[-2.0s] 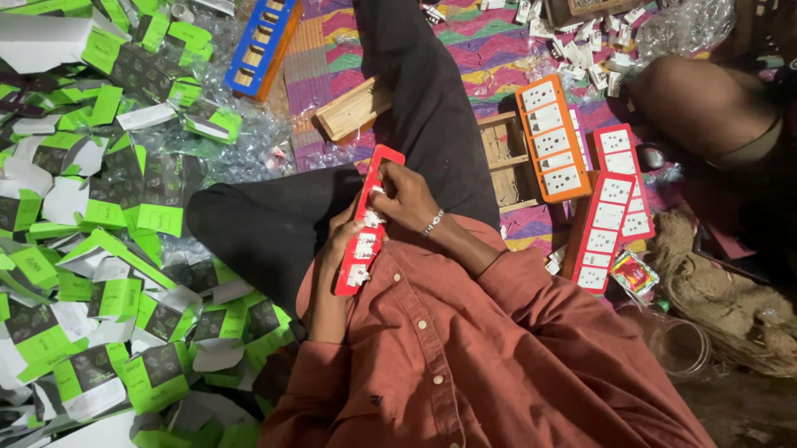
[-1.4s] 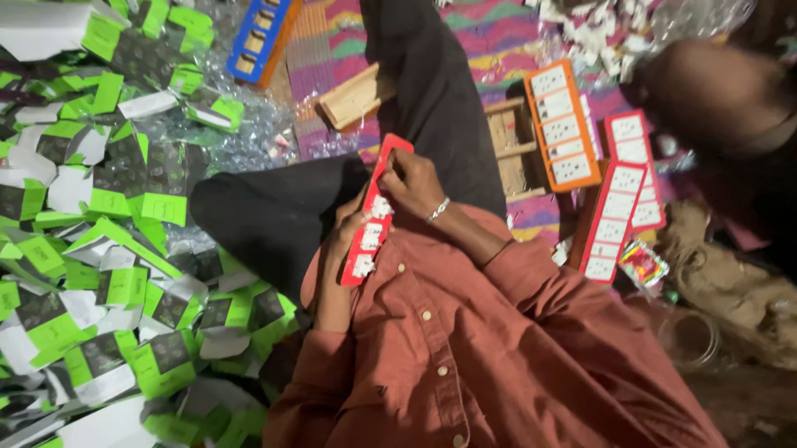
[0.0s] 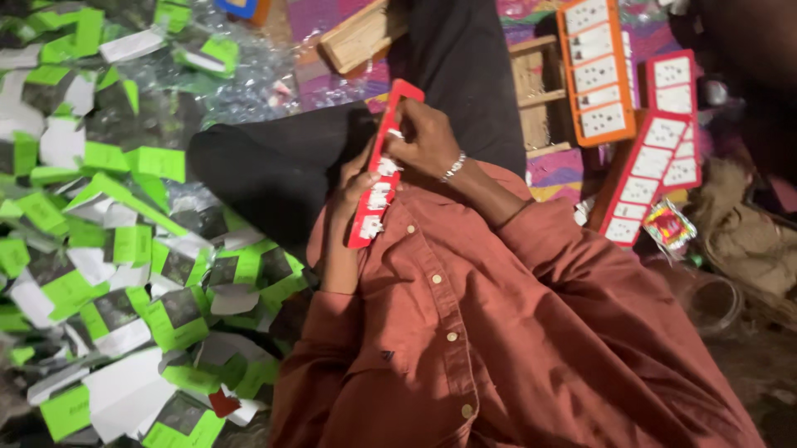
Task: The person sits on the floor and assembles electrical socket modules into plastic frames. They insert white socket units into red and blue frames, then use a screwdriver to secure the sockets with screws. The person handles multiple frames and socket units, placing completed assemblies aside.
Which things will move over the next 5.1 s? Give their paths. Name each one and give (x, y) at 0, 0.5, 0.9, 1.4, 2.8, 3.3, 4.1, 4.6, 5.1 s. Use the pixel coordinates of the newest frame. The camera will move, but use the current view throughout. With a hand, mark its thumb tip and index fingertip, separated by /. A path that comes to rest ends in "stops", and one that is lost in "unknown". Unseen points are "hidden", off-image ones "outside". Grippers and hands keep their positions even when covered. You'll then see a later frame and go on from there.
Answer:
red plastic socket frame: (384, 164) (366, 168) (354, 160) (354, 159) (360, 160) (349, 138) (324, 132) (318, 158) (316, 158)
left hand: (373, 175)/(386, 128) (354, 175)/(368, 137) (344, 169)/(358, 133) (341, 166)/(356, 127) (349, 168)/(360, 125) (347, 148)/(346, 105) (341, 149)/(333, 115) (342, 175)/(339, 137) (335, 177)/(337, 138)
right hand: (391, 137)/(402, 123) (446, 144)/(453, 141) (556, 253)/(554, 221) (501, 226)/(501, 189) (531, 234)/(524, 195) (524, 176)/(526, 153) outside unknown

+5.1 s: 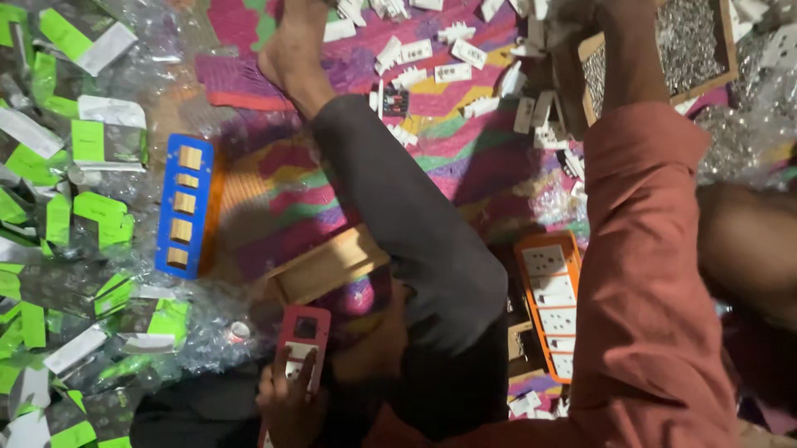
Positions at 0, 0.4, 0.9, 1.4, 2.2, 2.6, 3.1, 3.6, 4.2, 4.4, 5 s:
red plastic socket frame: (296, 373) (297, 372) (297, 371) (302, 366) (287, 363) outside outside (358, 440) (343, 435) (351, 435) (356, 441)
white square socket module: hidden hidden (582, 17) hidden hidden hidden (537, 374) (406, 403) (388, 397) (394, 398) outside
left hand: (318, 382)/(314, 349) (318, 381)/(314, 350) (317, 382)/(315, 350) (329, 376)/(321, 343) (314, 372)/(279, 351) outside outside/(330, 445) outside/(382, 440) (380, 443)/(371, 431) (385, 441)/(377, 428) outside/(378, 433)

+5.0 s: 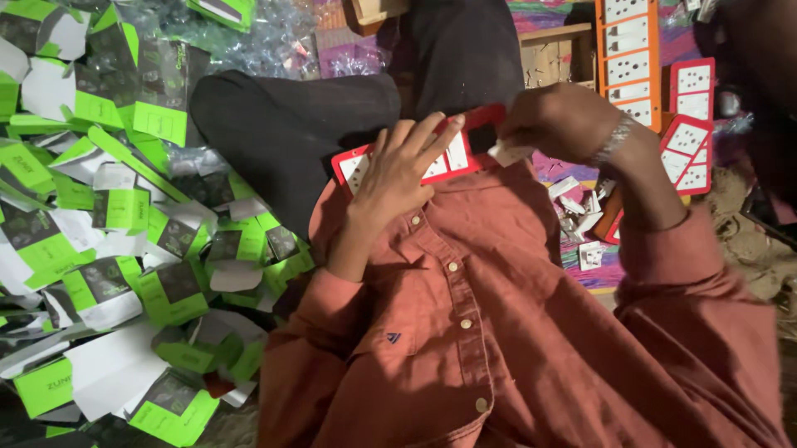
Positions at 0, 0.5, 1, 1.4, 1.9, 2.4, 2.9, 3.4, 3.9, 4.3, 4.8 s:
white square socket module: (508, 152) (483, 138) (486, 145) (478, 145) (472, 130) (475, 129) (473, 131) (474, 126) (472, 123) stops
left hand: (424, 184)/(455, 118) (444, 189)/(461, 121) (475, 169)/(473, 126) (471, 173)/(463, 126) (464, 157)/(454, 115) (465, 152)/(457, 116) (463, 153)/(462, 113) (466, 155)/(461, 111) (467, 165)/(464, 107) (464, 164)/(461, 104) (457, 164)/(460, 102)
right hand: (512, 141)/(503, 131) (563, 118)/(568, 110) (556, 70)/(559, 55) (514, 65)/(531, 69) (527, 106)/(532, 95) (490, 119)/(493, 111) (476, 123)/(481, 113) (474, 112)/(486, 90) (541, 41)/(547, 37) (503, 76)/(510, 67) (515, 75)/(524, 69)

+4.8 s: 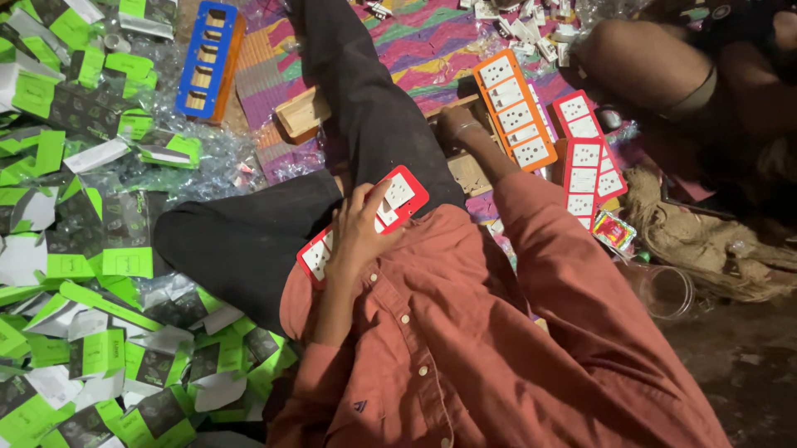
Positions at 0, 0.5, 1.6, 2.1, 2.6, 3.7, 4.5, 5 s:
red plastic socket frame: (364, 225) (320, 202) (360, 211) (371, 211) (363, 209) (359, 209) stops
white square socket module: (398, 192) (305, 160) (342, 168) (357, 167) (342, 160) (337, 161) stops
left hand: (402, 229)/(387, 179) (327, 207)/(316, 158) (339, 214)/(363, 177) (355, 210)/(370, 186) (336, 197)/(357, 181) (330, 194)/(357, 177) (331, 194)/(357, 172) (327, 195)/(351, 173)
right hand: (435, 143)/(442, 136) (436, 130)/(451, 132) (406, 137)/(407, 137) (369, 154)/(370, 159) (354, 150)/(355, 147) (356, 161)/(353, 151) (376, 163)/(362, 153) (368, 150)/(360, 155)

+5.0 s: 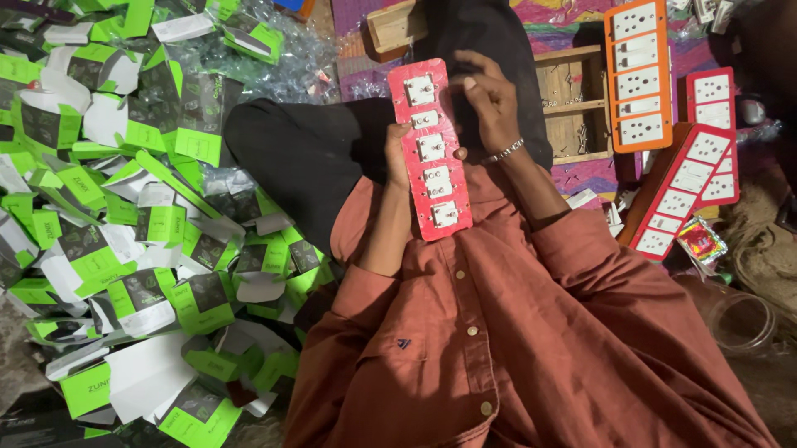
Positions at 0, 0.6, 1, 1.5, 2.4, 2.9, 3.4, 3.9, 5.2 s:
red plastic socket frame: (431, 148) (428, 149) (422, 151) (414, 152) (390, 134) (414, 131) (426, 152) (424, 151) (373, 146)
white square socket module: (420, 90) (416, 92) (408, 94) (398, 95) (381, 77) (442, 93) (467, 121) (465, 118) (367, 95)
left hand: (405, 125)/(435, 107) (401, 127)/(430, 111) (397, 126)/(426, 112) (387, 129)/(415, 112) (399, 122)/(395, 82) (447, 135)/(442, 95) (459, 159)/(464, 132) (459, 158)/(464, 133) (355, 119)/(358, 96)
right hand: (465, 84)/(453, 88) (459, 87)/(436, 79) (439, 97)/(420, 67) (448, 113)/(425, 97) (547, 73)/(553, 66) (520, 86)/(546, 84) (553, 86)/(554, 88) (485, 136)/(488, 131) (540, 56)/(545, 59)

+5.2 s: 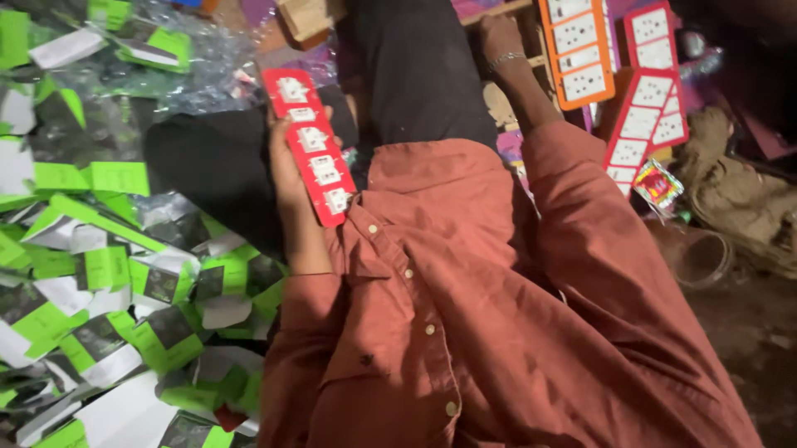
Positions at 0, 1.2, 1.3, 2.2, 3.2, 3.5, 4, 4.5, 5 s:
red plastic socket frame: (311, 143) (370, 134) (369, 134) (374, 134) stops
white square socket module: (293, 90) (391, 80) (391, 81) (396, 79) (400, 80) (400, 81) (402, 80) (400, 79) (404, 74)
left hand: (284, 118)/(284, 91) (377, 112)/(382, 68) (377, 113)/(381, 69) (384, 109)/(389, 69) (390, 107)/(394, 70) stops
right hand: (472, 16)/(478, 19) (399, 80)/(402, 63) (401, 79)/(405, 64) (398, 77)/(400, 67) (401, 76)/(409, 66) (403, 78)/(408, 71) (401, 75)/(409, 71) (405, 80)/(406, 70) (407, 80)/(411, 70)

